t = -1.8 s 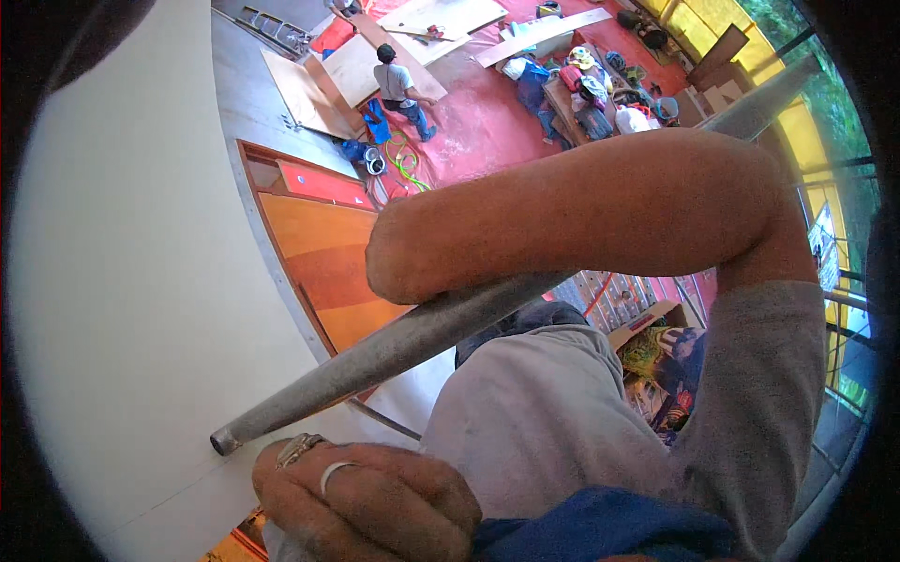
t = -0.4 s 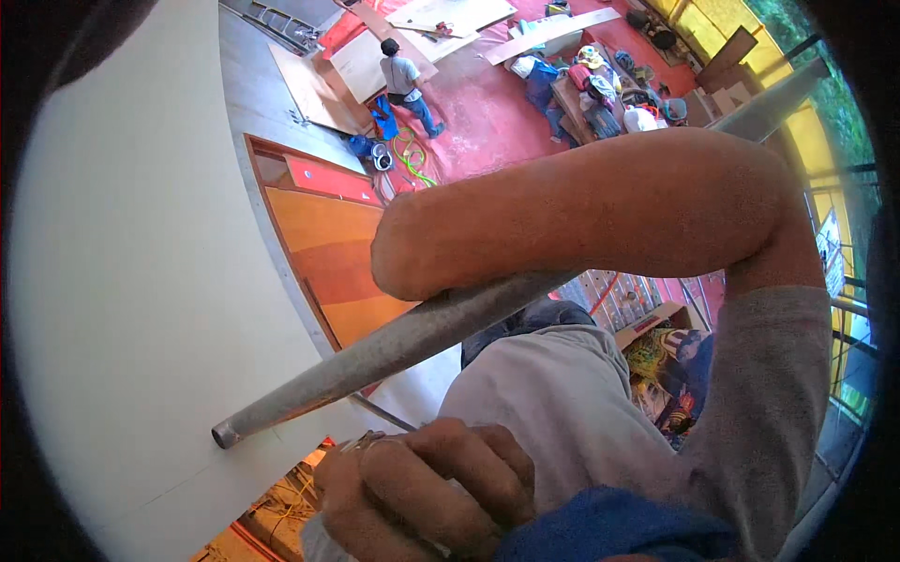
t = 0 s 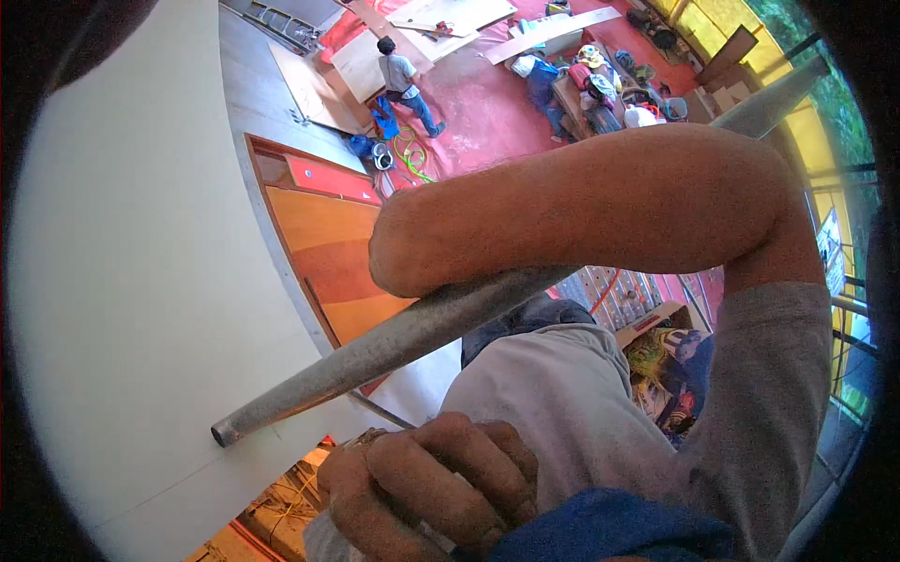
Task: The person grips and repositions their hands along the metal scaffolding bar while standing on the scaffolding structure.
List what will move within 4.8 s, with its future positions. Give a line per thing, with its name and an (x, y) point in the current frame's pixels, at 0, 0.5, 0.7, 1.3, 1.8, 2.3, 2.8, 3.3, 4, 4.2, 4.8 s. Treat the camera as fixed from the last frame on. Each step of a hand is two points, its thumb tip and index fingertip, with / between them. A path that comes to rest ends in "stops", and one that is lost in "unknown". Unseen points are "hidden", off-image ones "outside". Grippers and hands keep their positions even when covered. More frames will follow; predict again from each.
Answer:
left hand: outside outside outside outside outside outside outside (441, 395)/(453, 366) (436, 326)/(455, 301) (418, 329)/(430, 304) (398, 323)/(410, 299)

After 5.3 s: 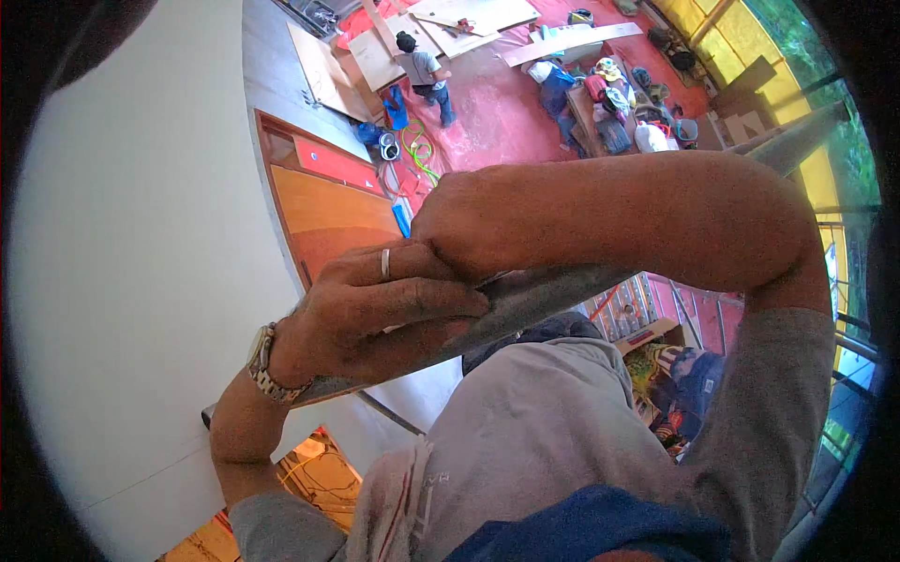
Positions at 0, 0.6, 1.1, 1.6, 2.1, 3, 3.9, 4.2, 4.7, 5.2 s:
left hand: (458, 326)/(479, 300) (456, 325)/(476, 300) (481, 434)/(512, 393) outside outside/(557, 544) (396, 255)/(401, 232) (404, 289)/(410, 251) (404, 290)/(408, 253) (407, 290)/(412, 254) (406, 290)/(403, 254)
right hand: (446, 272)/(450, 260) (446, 270)/(449, 261) (464, 262)/(459, 254) (462, 251)/(448, 240) (467, 263)/(454, 248) stops

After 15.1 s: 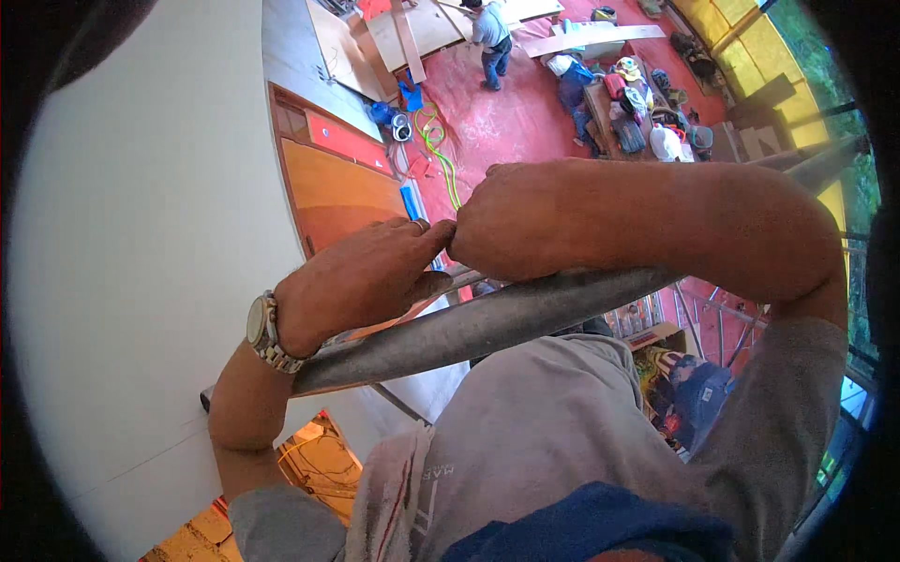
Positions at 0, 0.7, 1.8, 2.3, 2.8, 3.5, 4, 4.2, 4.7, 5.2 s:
left hand: (444, 283)/(444, 243) (442, 283)/(443, 243) (444, 280)/(446, 238) (442, 284)/(445, 240) (443, 281)/(447, 240) (445, 282)/(449, 241) (435, 277)/(444, 236) (429, 271)/(438, 226) (438, 279)/(421, 249) outside
right hand: (504, 255)/(500, 247) (502, 265)/(495, 254) (502, 259)/(496, 251) (498, 263)/(491, 252) (498, 264)/(494, 252) (506, 260)/(501, 249) (501, 256)/(494, 242) (504, 256)/(494, 241) (554, 194)/(514, 189) (513, 163)/(489, 145)

